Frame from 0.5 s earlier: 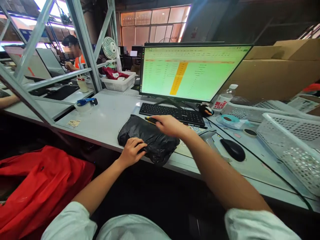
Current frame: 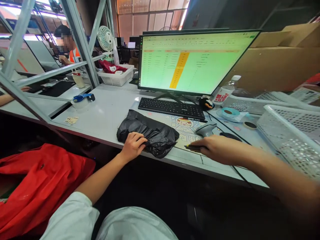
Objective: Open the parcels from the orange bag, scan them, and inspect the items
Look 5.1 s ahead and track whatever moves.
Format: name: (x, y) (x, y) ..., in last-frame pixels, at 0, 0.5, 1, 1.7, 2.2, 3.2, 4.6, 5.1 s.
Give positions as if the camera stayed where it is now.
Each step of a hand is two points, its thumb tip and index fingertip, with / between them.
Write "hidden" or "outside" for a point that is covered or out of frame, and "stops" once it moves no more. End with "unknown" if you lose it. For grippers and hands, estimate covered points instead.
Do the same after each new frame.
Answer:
black plastic mailer bag: (149, 134) (150, 137) (149, 148) (150, 147) (150, 148) (150, 147) (156, 150) (154, 153)
black and yellow utility knife: (194, 147) (188, 139) (188, 139) (188, 139) (188, 139) (188, 139) (182, 132) (161, 142)
light blue box: hidden (156, 133) (143, 140) (151, 139) (154, 139) (142, 143) (146, 141) (145, 141)
clear plastic wrap: hidden hidden (143, 141) (151, 140) (153, 141) (139, 147) (134, 164) (132, 165)
left hand: (144, 143)/(147, 141) (154, 136)/(151, 135) (138, 159)/(141, 159) (147, 134)/(146, 137) (150, 136)/(146, 139) (137, 158)/(140, 162) (140, 152)/(131, 129) (140, 152)/(131, 129)
right hand: (202, 147)/(193, 143) (174, 126)/(170, 122) (140, 130)/(139, 123) (145, 126)/(140, 123) (144, 129)/(138, 124) (144, 129)/(141, 126) (184, 131)/(177, 125) (163, 140)/(158, 143)

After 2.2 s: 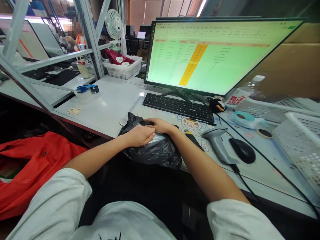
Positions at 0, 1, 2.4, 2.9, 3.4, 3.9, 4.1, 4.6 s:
black plastic mailer bag: (153, 147) (152, 146) (158, 150) (156, 153) (157, 153) (155, 155) (157, 154) (152, 154)
black and yellow utility knife: (194, 141) (194, 141) (189, 134) (165, 143) (191, 139) (200, 148) stops
light blue box: (157, 139) (144, 141) (149, 139) (147, 140) (151, 141) (150, 149) (151, 144) (147, 142)
clear plastic wrap: (156, 140) (141, 144) (134, 162) (132, 163) (132, 166) (132, 167) (131, 169) (129, 166)
left hand: (153, 135)/(149, 138) (137, 156)/(141, 160) (141, 150)/(133, 126) (142, 151)/(134, 126) (152, 147)/(156, 144) (156, 143)/(152, 145) (148, 136)/(139, 146) (118, 165)/(119, 163)
right hand: (147, 126)/(142, 121) (147, 126)/(145, 123) (192, 134)/(184, 126) (168, 141)/(162, 143) (195, 144)/(195, 137) (149, 138)/(146, 126) (151, 132)/(150, 125) (150, 129)/(151, 125)

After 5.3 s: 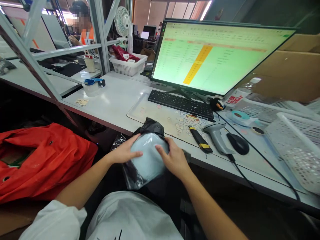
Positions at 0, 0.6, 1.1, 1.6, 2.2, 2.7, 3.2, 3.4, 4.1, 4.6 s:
black plastic mailer bag: (151, 150) (154, 191) (239, 236) outside hidden hidden hidden hidden hidden hidden
gray barcode scanner: (218, 137) (218, 137) (218, 137) (218, 137) (220, 133) (223, 142) (223, 130) (227, 130) (249, 126) (249, 126)
light blue box: (147, 159) (158, 198) (150, 148) (151, 130) (179, 123) (178, 113) (148, 110) (148, 110) (148, 111) (147, 112)
clear plastic wrap: (134, 173) (130, 178) (220, 221) outside hidden hidden hidden hidden hidden hidden
left hand: (144, 154)/(142, 135) (147, 205)/(154, 174) (137, 149)/(124, 130) (148, 133)/(141, 121) (172, 125)/(158, 106) (170, 122)/(166, 105) (146, 115)/(130, 102) (145, 117)/(129, 105) stops
right hand: (157, 143)/(161, 138) (183, 186)/(181, 197) unknown

